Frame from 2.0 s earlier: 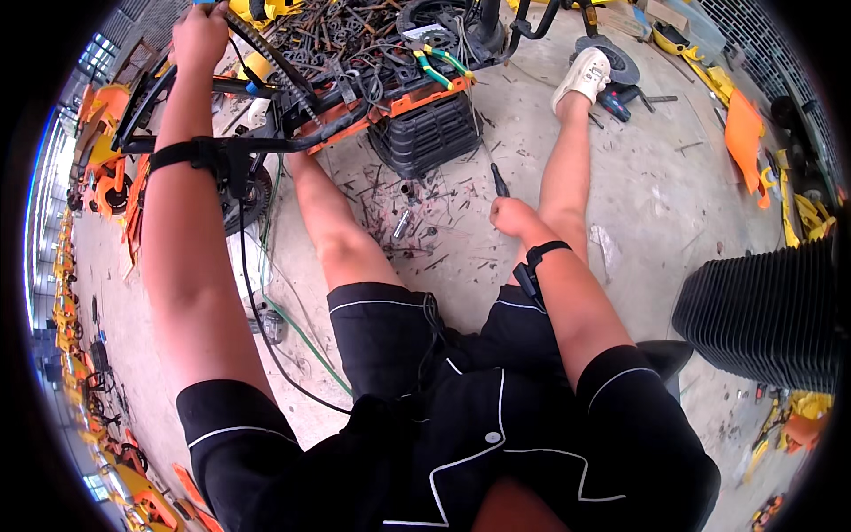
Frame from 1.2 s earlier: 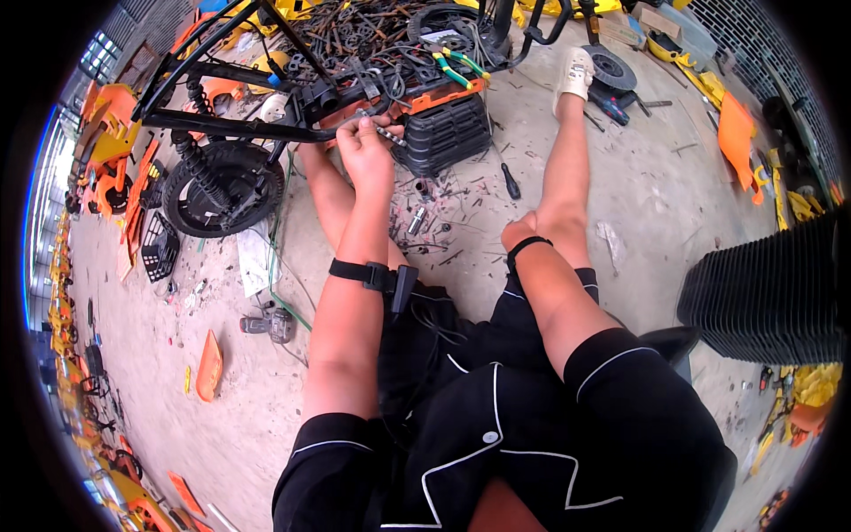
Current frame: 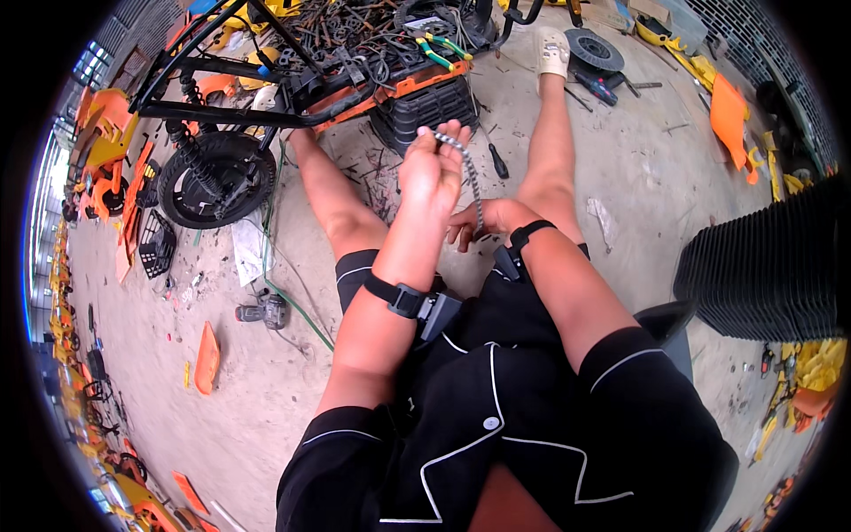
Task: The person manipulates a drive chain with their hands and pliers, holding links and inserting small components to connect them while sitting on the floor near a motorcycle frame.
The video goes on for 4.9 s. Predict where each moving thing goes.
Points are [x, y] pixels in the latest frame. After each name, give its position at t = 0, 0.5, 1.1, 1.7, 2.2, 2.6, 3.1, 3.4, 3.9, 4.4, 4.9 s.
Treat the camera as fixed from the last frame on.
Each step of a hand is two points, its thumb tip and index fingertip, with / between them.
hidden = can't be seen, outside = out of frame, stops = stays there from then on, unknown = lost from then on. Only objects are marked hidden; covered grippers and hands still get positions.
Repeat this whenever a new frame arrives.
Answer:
short metal drive chain: [472, 173] [423, 166] [451, 179] [430, 171] [413, 214] [405, 144] [427, 147] [441, 167] [427, 147] [431, 154] [396, 210]
left hand: [420, 129]/[433, 129] [339, 141]/[343, 141] [394, 128]/[390, 132] [376, 149]/[377, 135] [386, 149]/[384, 145] [394, 144]/[389, 136] [426, 150]/[414, 137] [438, 169]/[436, 160] [426, 150]/[414, 127] [426, 157]/[416, 134] [404, 180]/[406, 181]
right hand: [447, 222]/[453, 242] [488, 172]/[479, 176] [497, 180]/[491, 182] [468, 172]/[467, 182] [425, 245]/[428, 253] [481, 157]/[488, 146] [455, 153]/[454, 144] [463, 164]/[456, 165] [438, 146]/[426, 149] [441, 154]/[437, 149] [499, 154]/[499, 150]

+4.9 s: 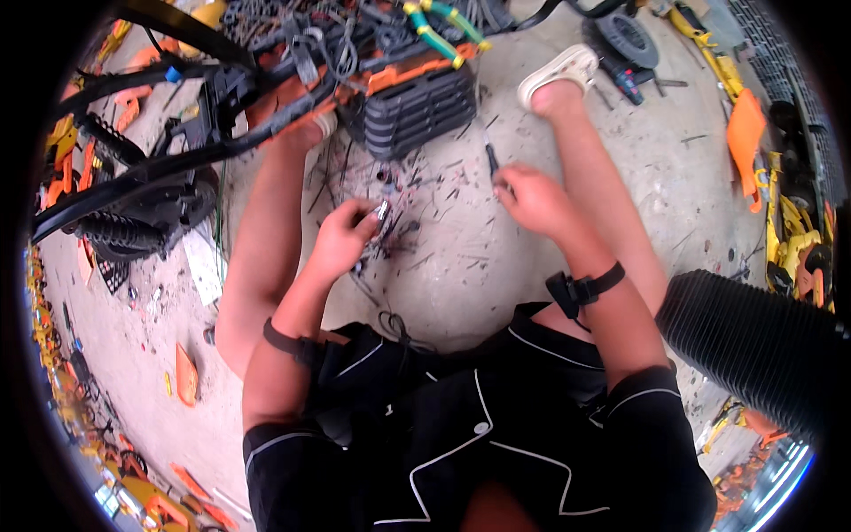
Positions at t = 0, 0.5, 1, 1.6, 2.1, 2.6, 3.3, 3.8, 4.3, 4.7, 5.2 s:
short metal drive chain: [364, 255] [342, 329] [377, 290] [383, 286] [387, 285] [390, 284] [409, 248] [382, 216] [394, 226] stops
green and yellow pliers: [439, 27] [439, 27] [439, 27] [439, 27] [439, 27] [439, 27] [439, 27] [439, 27] [439, 27] [422, 13] [507, 120]
left hand: [372, 215]/[375, 214] [331, 311]/[333, 308] [355, 292]/[355, 287] [385, 284]/[384, 276] [378, 294]/[375, 288] [395, 290]/[393, 284] [407, 257]/[408, 243] [381, 222]/[383, 214] [394, 231]/[396, 223] [396, 231]/[398, 223] [394, 239]/[398, 229]
right hand: [497, 191]/[497, 182] [474, 286]/[477, 263] [468, 328]/[469, 300] unknown

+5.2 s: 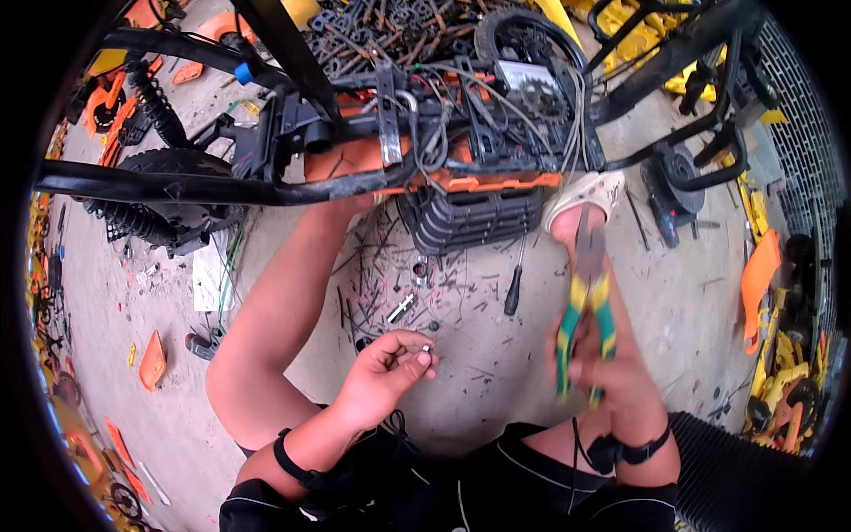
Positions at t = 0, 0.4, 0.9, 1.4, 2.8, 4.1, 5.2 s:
short metal drive chain: [427, 351] [445, 366] [448, 374] [446, 373] [440, 501] outside [490, 495]
green and yellow pliers: [588, 303] [494, 398] [470, 398] [463, 403] [500, 401] hidden [616, 336]
left hand: [425, 358]/[431, 348] [444, 375]/[449, 361] [441, 380]/[441, 365] [443, 378]/[436, 357] [429, 502]/[425, 498] outside [483, 500]/[486, 495]
right hand: [577, 371]/[552, 319] [486, 450]/[461, 404] [468, 450]/[456, 395] [462, 442]/[459, 389] [480, 406]/[481, 388] outside/[726, 516] [595, 335]/[600, 311]

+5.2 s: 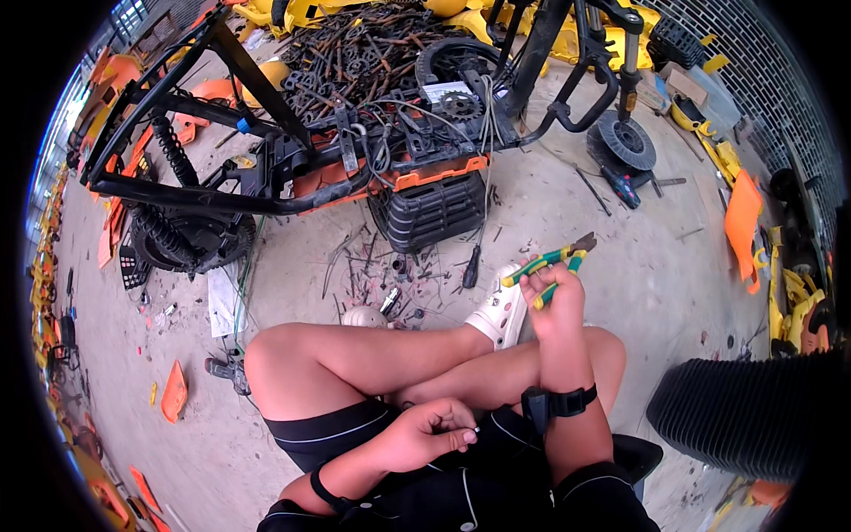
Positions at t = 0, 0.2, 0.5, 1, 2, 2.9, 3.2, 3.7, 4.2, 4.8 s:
short metal drive chain: [475, 431] [479, 421] [472, 399] [435, 374] [413, 370] [412, 362] [405, 353] [404, 351] [411, 351] [416, 355]
green and yellow pliers: [553, 265] [540, 268] [510, 272] [509, 263] [486, 274] [456, 313] [451, 324] stops
left hand: [469, 437]/[471, 432] [473, 430]/[475, 423] [469, 407]/[468, 401] [446, 352]/[455, 343] [417, 333]/[424, 325] [404, 315]/[407, 307] [395, 315]/[397, 302] [401, 313]/[401, 306] [401, 311]/[408, 302] [415, 304]/[421, 297]
right hand: [542, 275]/[544, 256] [532, 281]/[531, 264] [503, 288]/[499, 269] [508, 288]/[500, 258] [480, 311]/[475, 267] [451, 349]/[447, 312] [453, 364]/[442, 318] [447, 366]/[441, 317] [448, 363]/[437, 314] [438, 345]/[443, 335]

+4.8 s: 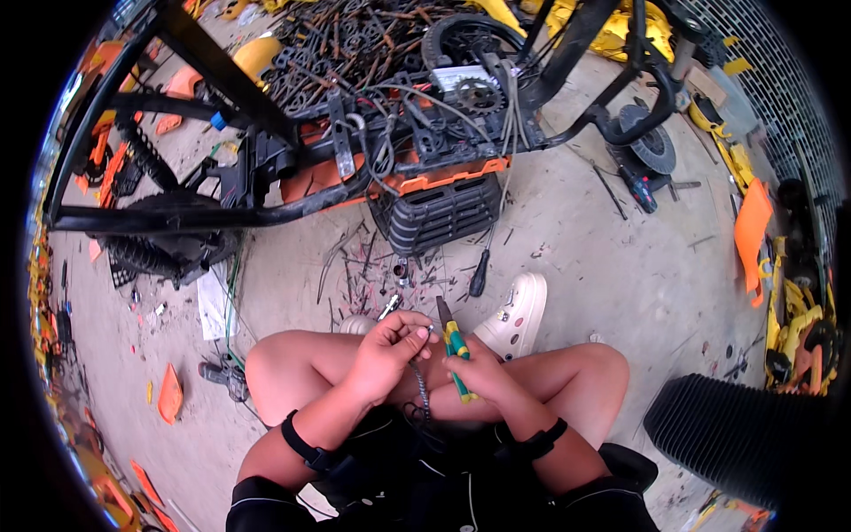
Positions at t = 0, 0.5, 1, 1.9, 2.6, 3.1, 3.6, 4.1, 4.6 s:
short metal drive chain: [422, 386] [417, 372] [429, 361] [429, 365] [423, 368] [422, 371] [432, 366] stops
green and yellow pliers: [453, 343] [471, 322] [488, 286] [483, 298] [454, 308] [450, 309] [465, 305] [461, 298] [473, 318]
left hand: [422, 330]/[428, 322] [400, 295]/[405, 286] [409, 290]/[413, 281] [423, 317]/[426, 298] [417, 313]/[410, 286] [414, 307]/[404, 280] [423, 311]/[420, 302] stops
right hand: [443, 362]/[448, 349] [460, 332]/[459, 325] [483, 318]/[470, 284] [476, 332]/[486, 275] [475, 324]/[468, 278] [473, 332]/[462, 282] [465, 336]/[456, 301] [464, 330]/[456, 288] [471, 334]/[464, 319]

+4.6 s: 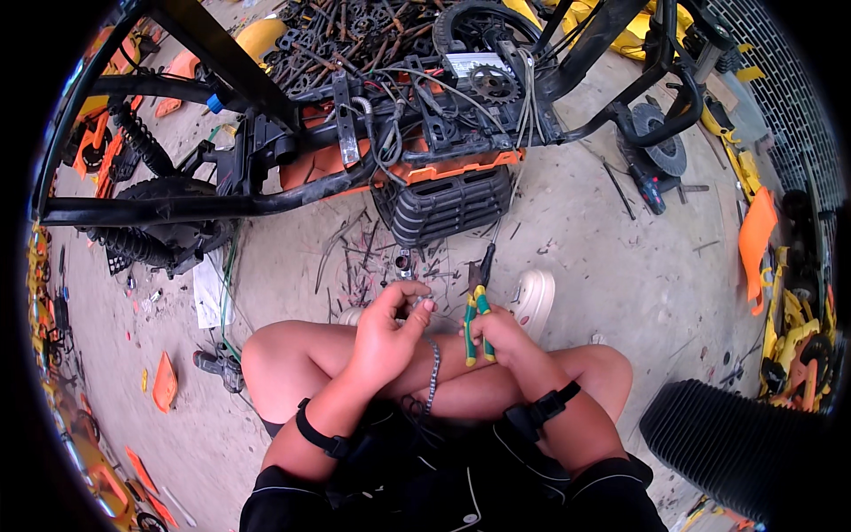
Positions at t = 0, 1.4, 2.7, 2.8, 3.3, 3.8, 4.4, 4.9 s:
short metal drive chain: [436, 364] [441, 364] [414, 331] [411, 323] [377, 284] [406, 309] [457, 315] [455, 325]
left hand: [428, 305]/[424, 293] [438, 321]/[428, 293] [362, 256]/[347, 240] [328, 245]/[315, 232] [230, 251]/[228, 240] [303, 268]/[298, 250] [442, 322]/[443, 301] [454, 340]/[461, 314]
right hand: [472, 331]/[465, 314] [456, 328]/[457, 327] [425, 372]/[416, 355] [436, 363]/[422, 353] [486, 326]/[472, 311] [506, 319]/[484, 308] [474, 324]/[458, 304] [471, 335]/[467, 324]

